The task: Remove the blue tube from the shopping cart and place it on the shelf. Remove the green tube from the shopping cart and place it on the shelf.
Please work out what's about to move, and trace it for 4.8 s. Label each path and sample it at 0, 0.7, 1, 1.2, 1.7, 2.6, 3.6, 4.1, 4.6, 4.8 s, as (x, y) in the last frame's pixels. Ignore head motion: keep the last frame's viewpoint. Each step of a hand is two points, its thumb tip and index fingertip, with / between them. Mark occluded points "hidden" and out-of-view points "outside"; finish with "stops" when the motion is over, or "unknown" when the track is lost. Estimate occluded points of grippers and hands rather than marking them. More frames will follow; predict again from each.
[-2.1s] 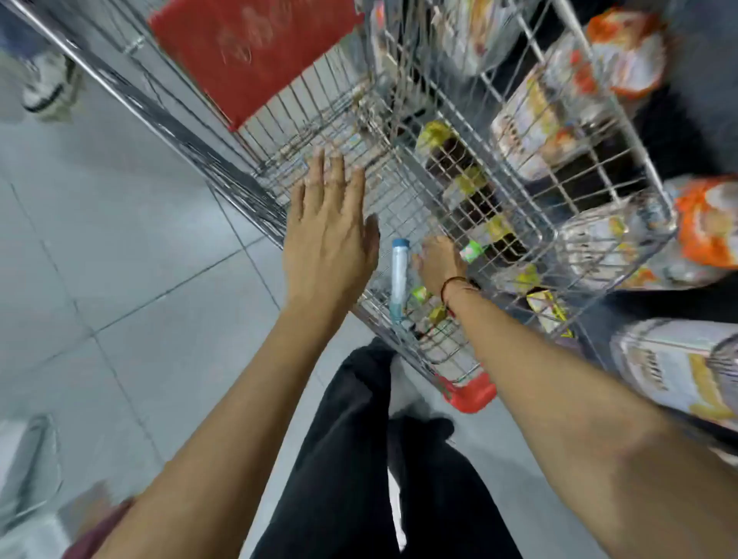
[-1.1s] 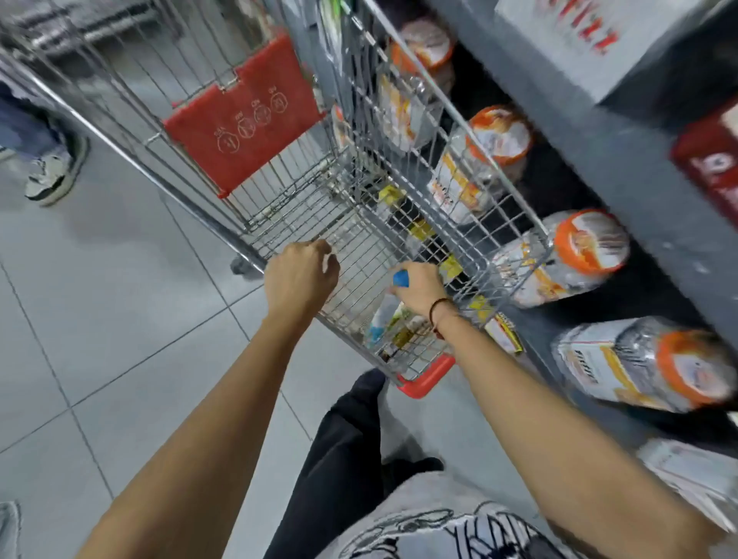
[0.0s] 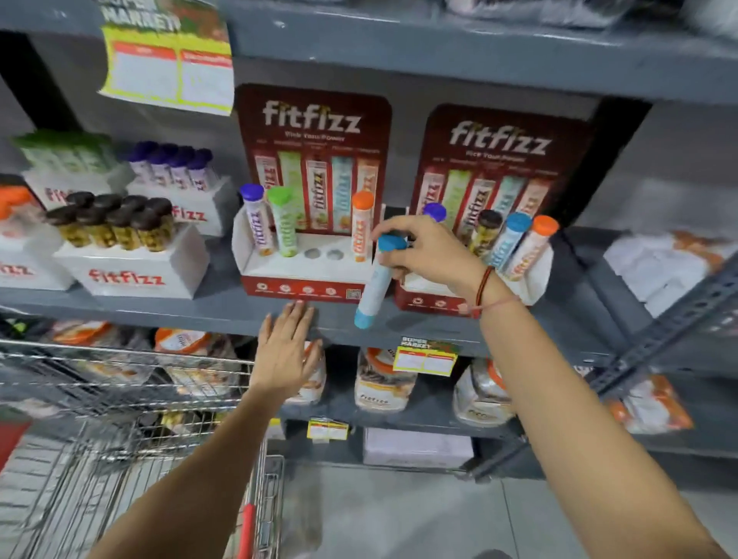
blue tube: (377, 284) (341, 220) (338, 218) (333, 218) (336, 217) (336, 225) stops
green tube: (226, 484) (226, 484) (226, 484) (226, 484) (226, 484) (226, 484) (233, 500) (221, 492) (210, 437) (220, 396)
left hand: (319, 342)/(310, 315) (309, 343)/(305, 311) (311, 342)/(305, 310) (310, 342)/(305, 309) (310, 343)/(304, 310) (231, 362)/(225, 342) (166, 528)/(150, 522) (166, 527)/(155, 531) (169, 525)/(161, 512) (184, 466)/(175, 446)
right hand: (384, 259)/(371, 241) (330, 190)/(353, 182) (324, 183)/(346, 187) (316, 185)/(338, 186) (324, 183)/(345, 191) (304, 242)/(312, 243) (220, 465)/(235, 446) (208, 463)/(222, 447) (222, 422)/(200, 424) (237, 386)/(216, 377)

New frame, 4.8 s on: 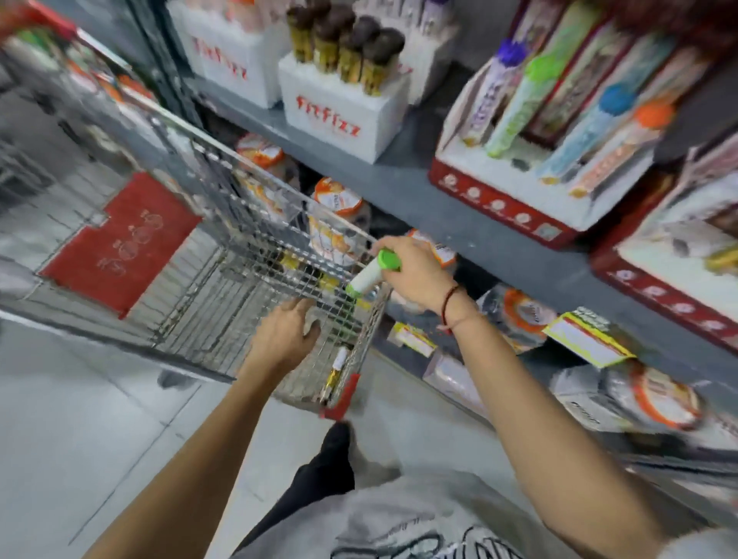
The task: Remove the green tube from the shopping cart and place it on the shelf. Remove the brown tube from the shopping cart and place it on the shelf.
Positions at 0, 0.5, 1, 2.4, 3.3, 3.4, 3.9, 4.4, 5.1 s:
green tube: (371, 274) (557, 239) (621, 245) (737, 213) (715, 218) (703, 227) (736, 220) stops
left hand: (319, 316)/(314, 295) (464, 258)/(469, 229) (478, 269)/(487, 237) (536, 299)/(557, 261) (529, 288)/(544, 255) (513, 274)/(524, 246) (311, 280)/(311, 264) (257, 340)/(257, 328) (258, 339)/(260, 342)
right hand: (390, 272)/(374, 255) (582, 228)/(583, 191) (667, 207)/(683, 204) outside outside outside (376, 247)/(380, 247) (313, 333)/(318, 335) (328, 344)/(337, 339)

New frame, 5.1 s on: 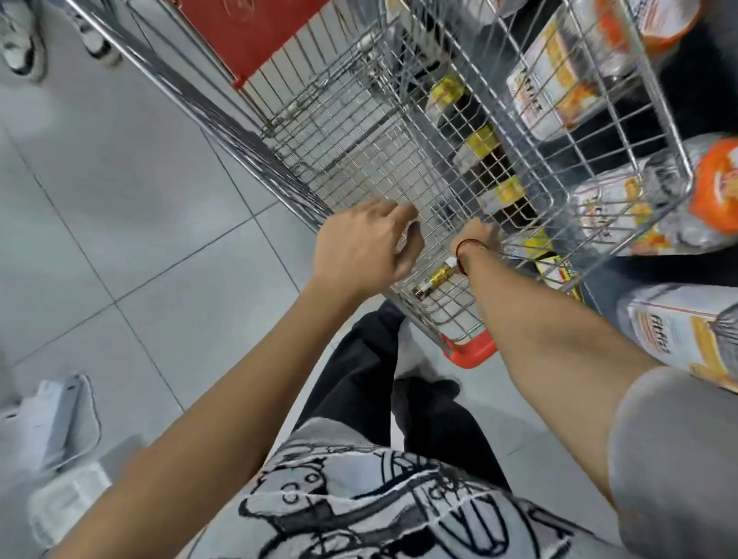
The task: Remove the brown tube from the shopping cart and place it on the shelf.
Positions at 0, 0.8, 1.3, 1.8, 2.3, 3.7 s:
brown tube: (439, 277) (476, 250) outside hidden hidden hidden
left hand: (416, 219)/(410, 219) (415, 228)/(399, 241) (573, 211)/(573, 193) outside outside outside
right hand: (460, 236)/(472, 235) (492, 226)/(492, 226) outside unknown

